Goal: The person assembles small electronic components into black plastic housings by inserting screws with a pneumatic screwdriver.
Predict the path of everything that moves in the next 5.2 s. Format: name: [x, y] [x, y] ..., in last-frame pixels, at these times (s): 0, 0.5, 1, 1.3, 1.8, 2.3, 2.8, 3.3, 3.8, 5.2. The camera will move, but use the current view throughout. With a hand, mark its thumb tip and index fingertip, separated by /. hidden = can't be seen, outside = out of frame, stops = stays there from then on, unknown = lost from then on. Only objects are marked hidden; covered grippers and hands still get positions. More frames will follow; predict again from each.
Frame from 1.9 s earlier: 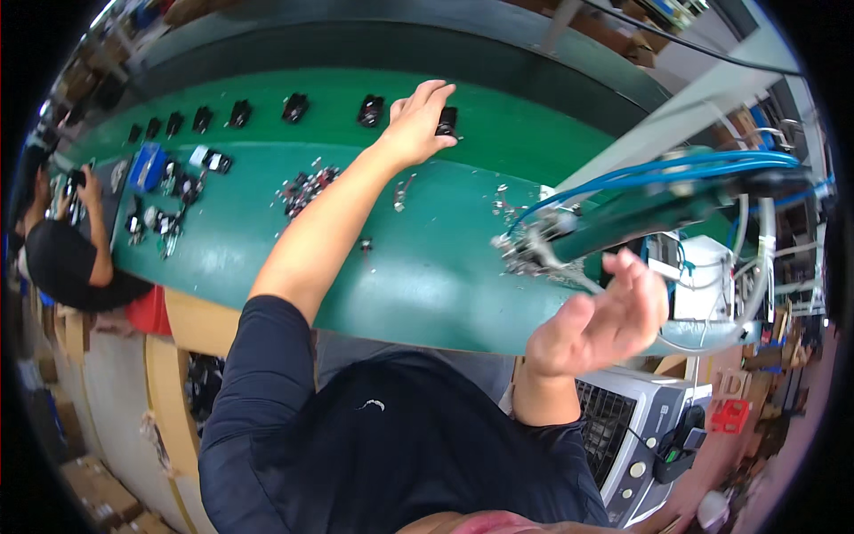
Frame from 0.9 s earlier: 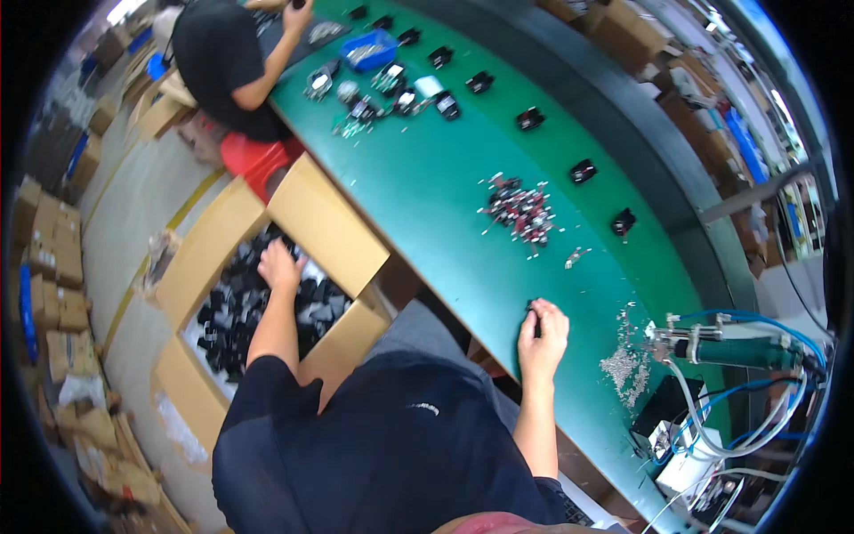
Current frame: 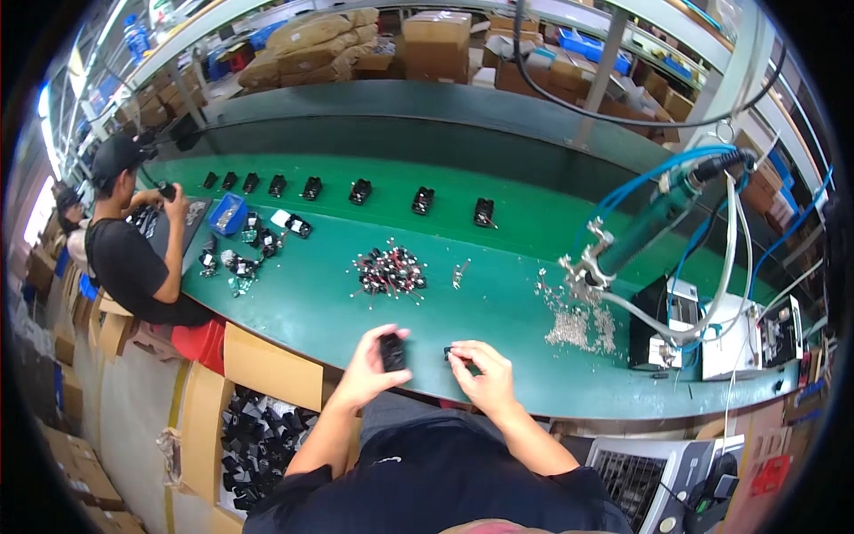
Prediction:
black plastic housing: [391, 352] [479, 335] [471, 341] [474, 343] [481, 336] [483, 336] [488, 337] [491, 337] [491, 337] [488, 343]
green pneumatic screwdriver: [647, 227] [647, 227] [647, 227] [647, 227] [647, 227] [647, 227] [647, 227] [609, 277] [595, 295] [573, 287]
small wired electronic component: [450, 354] [489, 334] [477, 343] [478, 343] [483, 335] [485, 337] [488, 339] hidden hidden hidden
left hand: [408, 379]/[393, 325] [481, 356]/[485, 298] [472, 360]/[475, 306] [471, 363]/[483, 312] [479, 358]/[493, 315] [484, 355]/[494, 317] [488, 359]/[491, 315] [490, 366]/[495, 315] stops
right hand: [454, 356]/[457, 350] [490, 349]/[493, 340] [481, 360]/[482, 348] [481, 363]/[481, 348] [484, 352]/[488, 347] [485, 351]/[486, 345] [600, 329]/[639, 305] [637, 317]/[576, 244] [608, 333]/[554, 264] [594, 322]/[535, 259]

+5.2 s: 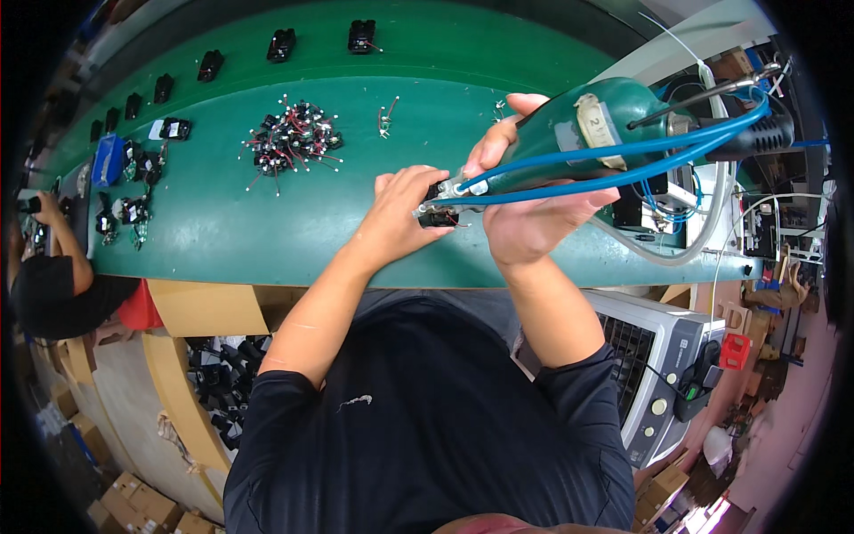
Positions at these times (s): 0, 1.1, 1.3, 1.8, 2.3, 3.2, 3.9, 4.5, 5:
black plastic housing: [439, 204] [433, 189] [425, 181] [412, 43] [376, 36] stops
black plastic housing: hidden hidden hidden hidden hidden hidden [349, 245] [334, 232] [387, 213]
green pneumatic screwdriver: [574, 140] [748, 151] [725, 153] [684, 76] stops
small wired electronic component: hidden hidden hidden hidden [344, 135] [406, 216] [413, 220] [408, 211] [393, 223]
left hand: [445, 232]/[448, 173] [439, 219]/[429, 160] [435, 211]/[420, 147] [407, 64]/[410, 24] [184, 287]/[171, 278] [219, 348]/[208, 349] [309, 272]/[319, 223] [314, 250]/[335, 201] [403, 251]/[386, 178]
right hand: [629, 214]/[503, 93] [797, 254]/[717, 64] [760, 237]/[690, 97] [490, 239]/[515, 220] [350, 144]/[349, 125] [424, 228]/[432, 204] [419, 233]/[417, 216] [412, 225]/[412, 212] [406, 242]/[405, 222]

